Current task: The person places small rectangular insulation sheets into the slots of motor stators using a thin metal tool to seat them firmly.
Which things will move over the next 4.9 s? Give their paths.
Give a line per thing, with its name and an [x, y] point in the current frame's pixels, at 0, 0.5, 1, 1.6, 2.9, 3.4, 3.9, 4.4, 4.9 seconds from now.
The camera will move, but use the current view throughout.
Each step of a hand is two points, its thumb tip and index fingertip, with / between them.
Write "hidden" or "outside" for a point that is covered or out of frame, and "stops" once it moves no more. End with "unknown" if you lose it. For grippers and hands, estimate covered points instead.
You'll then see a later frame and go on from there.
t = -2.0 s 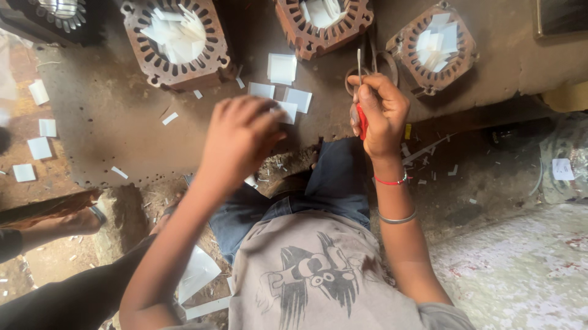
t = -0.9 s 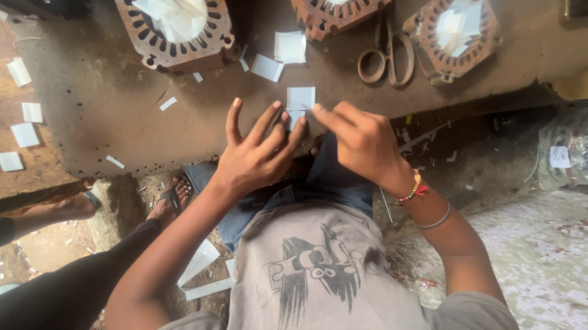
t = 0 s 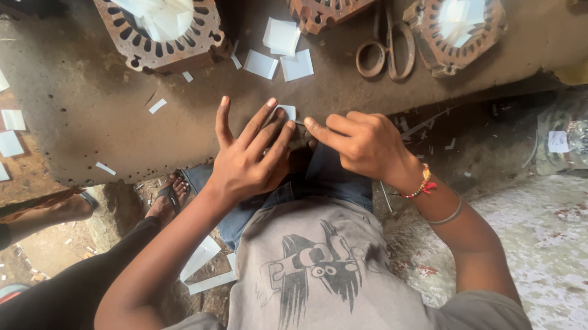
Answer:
thin metal tool with red handle: [302, 123] [297, 135] [316, 132] [304, 124] [354, 106] [355, 105] [319, 99] [311, 115] [316, 123]
small white insulation sheet: [297, 65] [297, 65] [297, 65] [297, 65] [297, 65] [297, 65] [294, 105] [294, 106] [293, 114]
left hand: [284, 149]/[291, 122] [286, 146]/[290, 111] [279, 128]/[285, 107] [282, 148]/[293, 126] [109, 11]/outside [176, 34]/outside [288, 138]/[299, 111] [288, 138]/[299, 113] [302, 136]/[303, 104]
right hand: [341, 131]/[308, 118] [324, 138]/[306, 129] [350, 144]/[325, 131] [337, 130]/[312, 121] [359, 103]/[351, 91] [359, 103]/[352, 90] [344, 113]/[329, 99] [346, 128]/[318, 110] [350, 126]/[326, 120]

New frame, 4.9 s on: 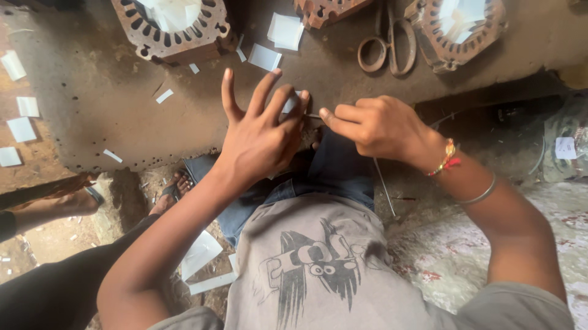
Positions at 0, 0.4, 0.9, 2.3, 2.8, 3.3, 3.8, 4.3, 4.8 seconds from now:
thin metal tool with red handle: [315, 116] [317, 131] [304, 109] [294, 107] [336, 110] [342, 97] [341, 100] [340, 109] [308, 108]
small white insulation sheet: [290, 104] [287, 99] [283, 96] [274, 99] [268, 128] hidden hidden hidden hidden
small white insulation sheet: [265, 58] [265, 58] [265, 58] [265, 58] [265, 58] [265, 58] [265, 58] [290, 90] [289, 99]
left hand: [300, 128]/[301, 96] [272, 118]/[279, 100] [275, 137]/[289, 109] [274, 130]/[282, 95] [263, 133]/[281, 117] unknown
right hand: [349, 118]/[325, 112] [348, 138]/[325, 128] [338, 124]/[311, 107] [324, 121]/[300, 105] [334, 102]/[318, 94] [345, 93]/[338, 81] [344, 94]/[337, 82] [339, 97]/[329, 83] [346, 119]/[317, 105]

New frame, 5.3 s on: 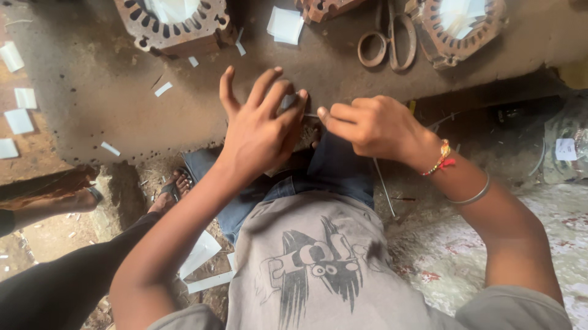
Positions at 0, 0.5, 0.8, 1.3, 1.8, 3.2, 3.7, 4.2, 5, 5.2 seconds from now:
thin metal tool with red handle: [312, 116] [322, 94] [319, 86] [309, 104] [305, 109] [363, 83] [362, 78] [362, 92] [315, 84] [314, 93]
small white insulation sheet: [289, 101] [295, 106] [302, 98] [293, 101] [288, 99] hidden hidden hidden hidden hidden
small white insulation sheet: [287, 26] [287, 26] [287, 26] [287, 26] [287, 26] [287, 26] [284, 16] [270, 87] [294, 87] [293, 89]
left hand: [301, 120]/[303, 96] [284, 105]/[291, 89] [295, 107]/[294, 93] [287, 127]/[299, 103] [286, 121]/[292, 96] unknown
right hand: [345, 120]/[327, 115] [351, 108]/[332, 93] [346, 100]/[328, 85] [346, 118]/[319, 101] [325, 113]/[317, 105] [365, 76]/[358, 66] [365, 76]/[359, 65] [361, 76]/[353, 67] [350, 104]/[323, 83] [349, 108]/[320, 88]

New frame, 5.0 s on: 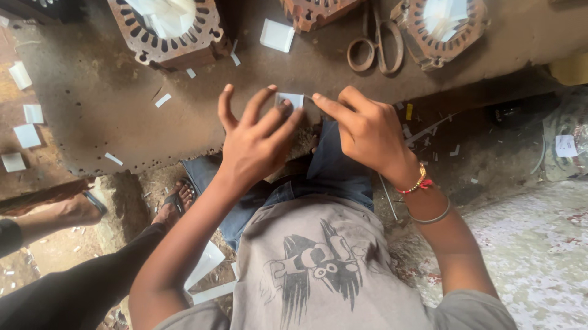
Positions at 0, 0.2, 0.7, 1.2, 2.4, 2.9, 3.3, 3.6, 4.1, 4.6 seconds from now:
thin metal tool with red handle: [310, 98] [309, 106] [307, 115] [314, 155] [305, 126] [358, 95] [359, 94] [361, 92] [358, 92] [305, 106]
small white insulation sheet: [277, 36] [277, 36] [277, 36] [277, 36] [277, 36] [277, 36] [277, 36] [277, 36] [273, 40] [287, 107]
left hand: [283, 131]/[300, 111] [284, 133]/[298, 110] [290, 128]/[297, 101] [275, 122]/[285, 103] [296, 136]/[295, 104] unknown
right hand: [345, 116]/[317, 97] [344, 120]/[315, 102] [333, 120]/[316, 109] [346, 159]/[321, 152] [343, 126]/[314, 122] [361, 90]/[357, 76] [362, 91]/[358, 77] [364, 89]/[357, 77] [362, 90]/[353, 80] [341, 119]/[313, 103]

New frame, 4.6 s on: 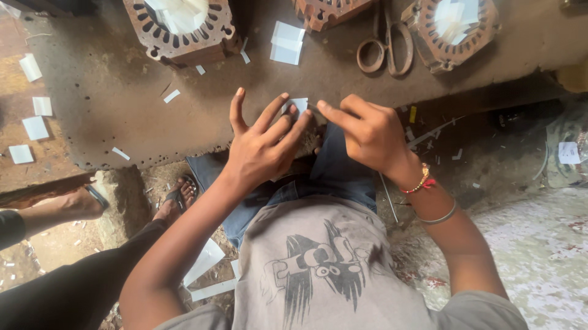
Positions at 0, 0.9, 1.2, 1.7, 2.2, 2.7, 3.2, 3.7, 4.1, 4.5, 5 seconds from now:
thin metal tool with red handle: [313, 105] [311, 123] [326, 139] [319, 105] [312, 114] [310, 120] [363, 95] [364, 94] [361, 90] [357, 104] [313, 106]
small white insulation sheet: [286, 52] [286, 52] [286, 52] [286, 52] [286, 52] [286, 52] [286, 52] [286, 52] [286, 52] [294, 98] [295, 103]
left hand: [292, 136]/[307, 110] [300, 127]/[302, 102] [288, 110]/[294, 97] [304, 119]/[296, 107] [292, 138]/[304, 114] [293, 127]/[300, 100] [168, 22]/[207, 2] unknown
right hand: [349, 119]/[321, 103] [340, 125]/[321, 120] [358, 143]/[334, 137] [348, 117]/[326, 100] [349, 124]/[320, 110] [339, 124]/[322, 118] [367, 90]/[360, 80] [367, 92]/[360, 81] [365, 88]/[358, 76] [356, 96]/[346, 85] [349, 122]/[321, 103]

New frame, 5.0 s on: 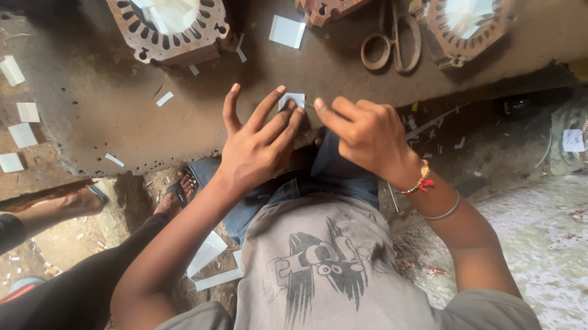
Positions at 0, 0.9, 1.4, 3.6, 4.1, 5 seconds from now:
thin metal tool with red handle: [311, 105] [323, 125] [316, 101] [366, 94] [364, 92] [306, 111]
small white insulation sheet: [287, 31] [287, 31] [287, 31] [287, 31] [281, 36] [283, 100]
left hand: [284, 134]/[298, 107] [285, 119]/[294, 105] [292, 139]/[309, 111] unknown
right hand: [348, 121]/[319, 102] [358, 133]/[334, 121] [345, 114]/[322, 100] [369, 88]/[363, 79] [366, 87]/[363, 78] [326, 117]/[319, 107]

